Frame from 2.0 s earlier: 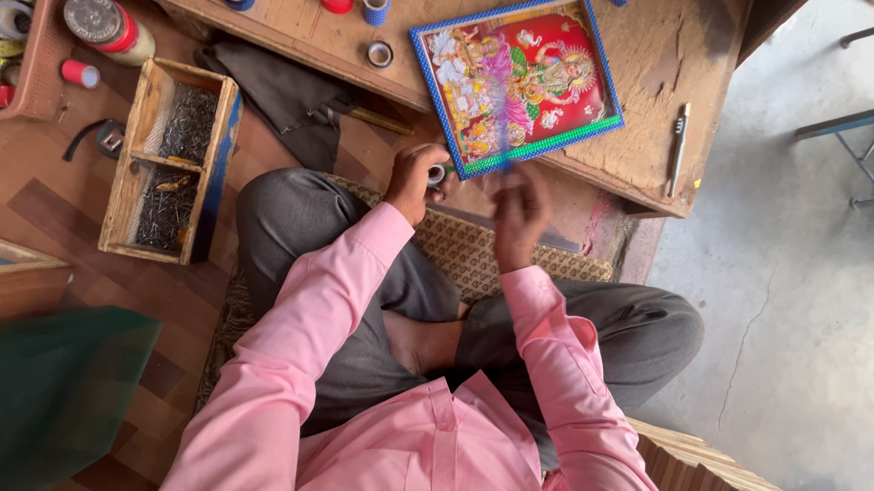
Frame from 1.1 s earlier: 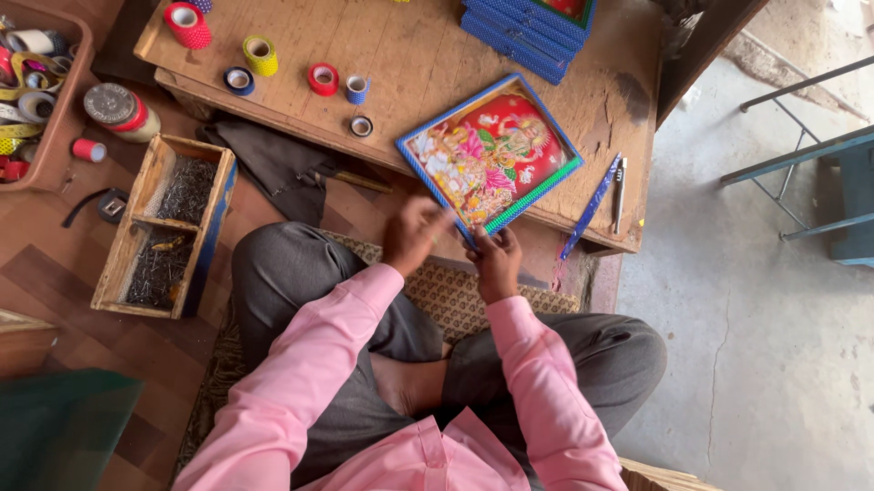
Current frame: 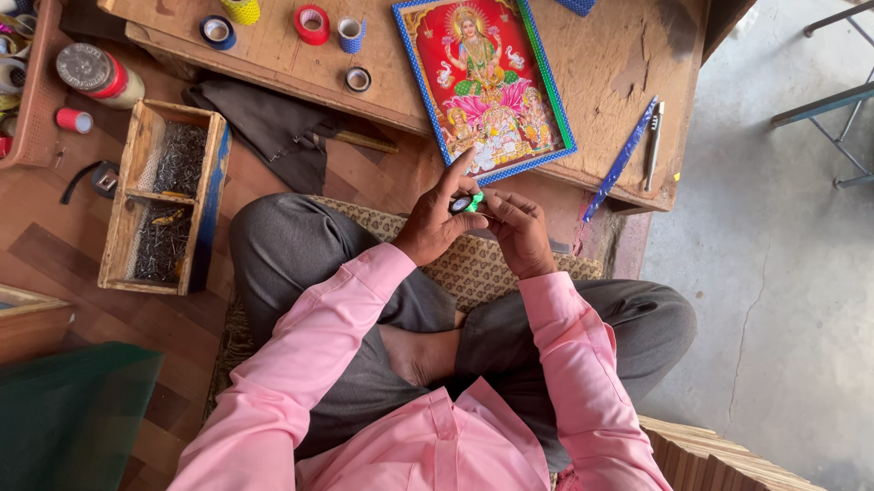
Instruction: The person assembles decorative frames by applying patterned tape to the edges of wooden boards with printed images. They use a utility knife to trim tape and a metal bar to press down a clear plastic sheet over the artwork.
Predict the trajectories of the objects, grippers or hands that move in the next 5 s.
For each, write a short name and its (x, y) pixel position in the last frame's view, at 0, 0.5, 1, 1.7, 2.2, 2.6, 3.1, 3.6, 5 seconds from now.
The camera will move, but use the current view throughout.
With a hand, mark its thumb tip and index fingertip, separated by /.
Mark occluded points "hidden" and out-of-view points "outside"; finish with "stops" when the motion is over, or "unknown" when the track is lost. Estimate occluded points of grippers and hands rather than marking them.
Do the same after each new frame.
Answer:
green patterned tape roll: (464, 203) (465, 205) (439, 181) (439, 183) (439, 180) (438, 182) (440, 182) (440, 180) (447, 189)
long blue knife blade: (620, 160) (620, 160) (620, 160) (620, 160) (620, 160) (620, 160) (620, 160) (620, 160) (451, 163)
left hand: (488, 225)/(469, 150) (490, 218)/(470, 178) (466, 178)/(439, 189) (462, 180)/(440, 198) (463, 179)/(443, 177) (460, 181)/(444, 175) (459, 180)/(438, 164) (458, 179)/(438, 156) (451, 173)/(448, 169)
right hand: (498, 200)/(483, 192) (492, 201)/(485, 199) (580, 142)/(580, 143) (570, 145)/(571, 146) (571, 146)/(574, 141) (569, 145)/(573, 141) (567, 139)/(580, 142) (509, 172)/(560, 160) (471, 201)/(472, 178)

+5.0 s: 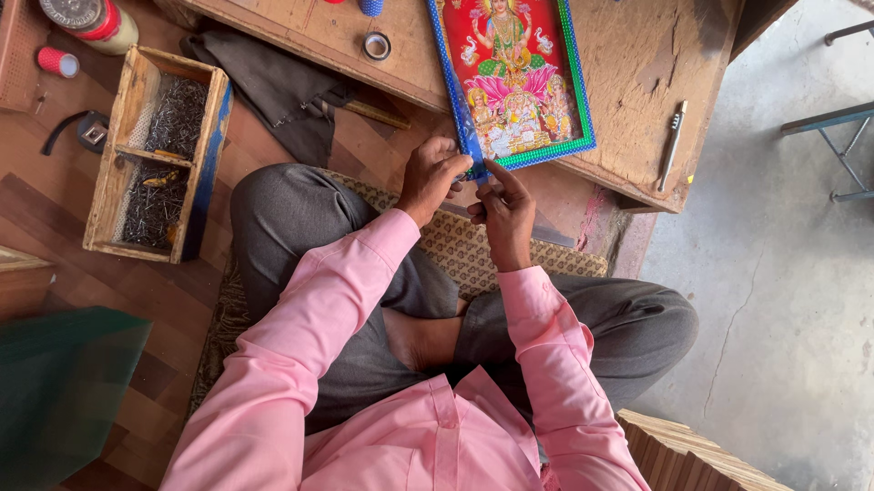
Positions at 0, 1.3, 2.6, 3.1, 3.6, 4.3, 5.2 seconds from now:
blue-edged framed goddess picture: (508, 71) (525, 79) (515, 83) stops
green patterned tape roll: (460, 173) (475, 201) (478, 190) (478, 195) (431, 169) stops
long blue knife blade: (471, 147) (671, 112) stops
left hand: (468, 157)/(463, 152) (485, 178)/(493, 185) (491, 203)/(484, 142) (495, 204)/(487, 166) (462, 170)/(441, 174) (452, 170)/(434, 167) (454, 168)/(439, 167)
right hand: (484, 188)/(486, 163) (522, 182)/(511, 178) (517, 194)/(497, 185) (504, 194)/(497, 195) (609, 124)/(611, 125) (607, 124)/(608, 127) (610, 123)/(617, 122)

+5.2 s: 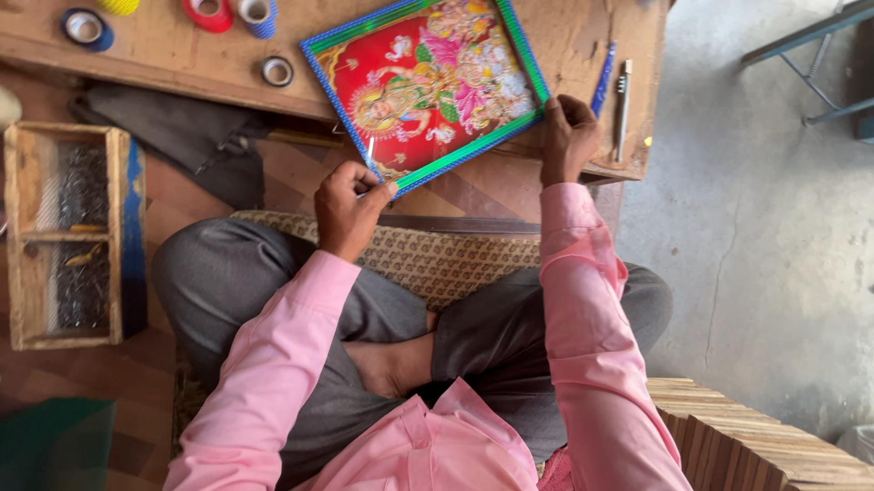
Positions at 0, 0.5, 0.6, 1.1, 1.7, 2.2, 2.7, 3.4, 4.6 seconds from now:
green patterned tape roll: (363, 188) (368, 187) (368, 187) (369, 186) (377, 180) hidden hidden (393, 191) (383, 197)
long blue knife blade: (601, 86) (601, 86) (601, 86) (601, 86) (601, 86) (583, 136) (479, 152) (380, 159) (563, 107)
left hand: (392, 184)/(376, 186) (390, 183)/(379, 185) (390, 184)/(379, 185) (391, 183)/(380, 181) (398, 177)/(388, 173) (397, 177)/(385, 179) (396, 175)/(382, 163) (391, 178)/(390, 163) (386, 173)/(384, 190)
right hand: (553, 100)/(560, 97) (549, 100)/(553, 100) (549, 100)/(552, 100) (550, 92)/(561, 97) (470, 150)/(512, 133) (571, 145)/(581, 141) (489, 166)/(480, 163) (415, 190)/(411, 164) (554, 128)/(556, 115)

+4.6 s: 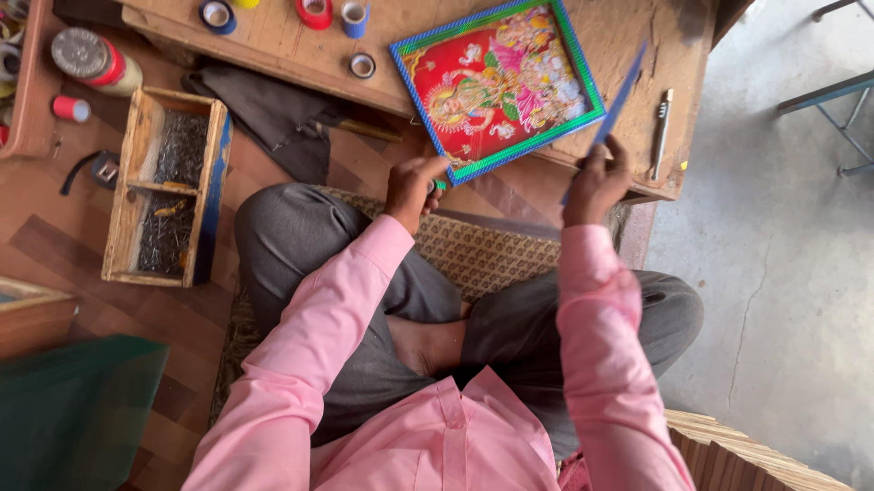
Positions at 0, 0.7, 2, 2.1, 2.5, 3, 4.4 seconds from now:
green patterned tape roll: (436, 185) (405, 168) (473, 199) (473, 200) (462, 189) (436, 167) (436, 164)
long blue knife blade: (609, 120) (630, 136) stops
left hand: (441, 164)/(438, 179) (428, 137)/(416, 129) (497, 221)/(489, 150) (497, 221)/(487, 152) (486, 191)/(465, 197) (459, 165)/(435, 176) (462, 162)/(445, 154)
right hand: (597, 141)/(600, 129) (520, 181)/(516, 171) (501, 195)/(490, 192) (500, 193)/(491, 193) (514, 179)/(515, 177) (573, 142)/(571, 145) (572, 139)/(584, 135)

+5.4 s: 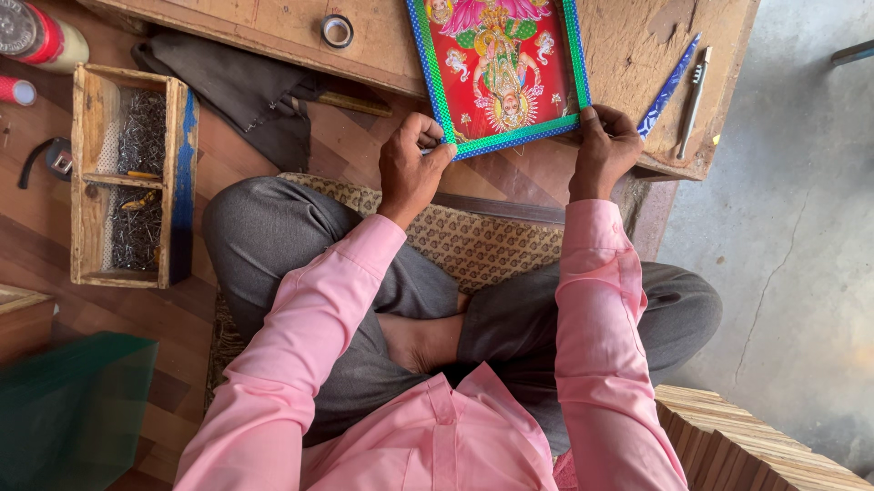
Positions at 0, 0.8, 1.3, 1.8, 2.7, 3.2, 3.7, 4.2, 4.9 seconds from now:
green patterned tape roll: (427, 149) hidden hidden hidden hidden hidden (444, 164) stops
long blue knife blade: (665, 93) (665, 93) (665, 93) (656, 112) (558, 96) (495, 128) (455, 142) (448, 145) (446, 145)
left hand: (452, 146)/(438, 136) (427, 144)/(420, 131) (420, 129)/(419, 118) (437, 142)/(422, 118) (445, 150)/(434, 128) (456, 147)/(449, 127) (447, 143)/(448, 148) stops
right hand: (589, 108)/(591, 107) (478, 132)/(574, 139) (598, 137)/(633, 135) (609, 140)/(624, 141) (518, 159)/(512, 164) (489, 188)/(497, 156) (467, 179)/(473, 147) (462, 177)/(467, 146) (459, 179)/(465, 145)

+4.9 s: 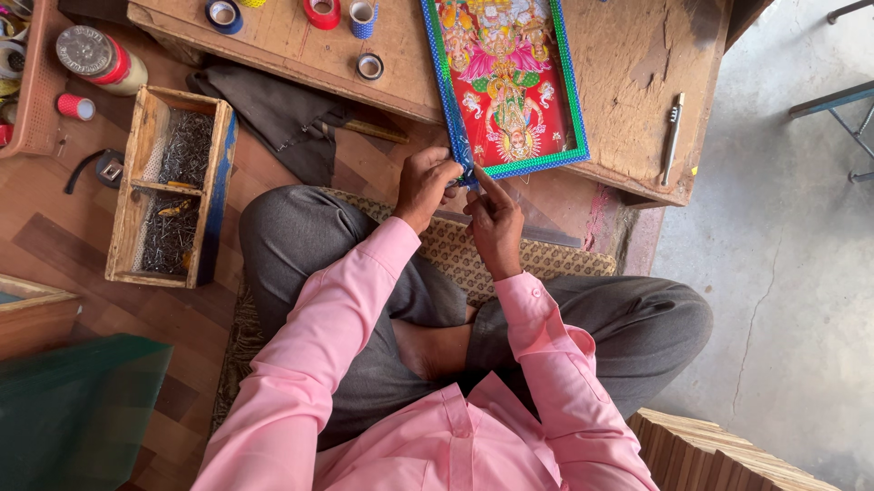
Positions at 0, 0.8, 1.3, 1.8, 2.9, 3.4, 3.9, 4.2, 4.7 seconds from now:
blue-edged framed goddess picture: (503, 75) (503, 75) (503, 75) (505, 77) (544, 32) outside outside stops
green patterned tape roll: (455, 180) (440, 178) (335, 66) (315, 56) stops
long blue knife blade: (464, 157) (469, 162) (627, 131) (603, 193) (603, 193) (603, 193) (603, 193) (603, 193) hidden
left hand: (458, 162)/(464, 167) (449, 155)/(455, 163) (360, 68)/(326, 32) (385, 80)/(360, 64) (445, 122)/(467, 133) (494, 150)/(496, 156) (499, 154)/(500, 160) (501, 158)/(499, 161) (504, 161)/(502, 163)
right hand: (471, 194)/(476, 166) (472, 200)/(477, 173) (619, 149)/(630, 141) (557, 145)/(587, 149) (606, 129)/(603, 127) outside outside outside outside

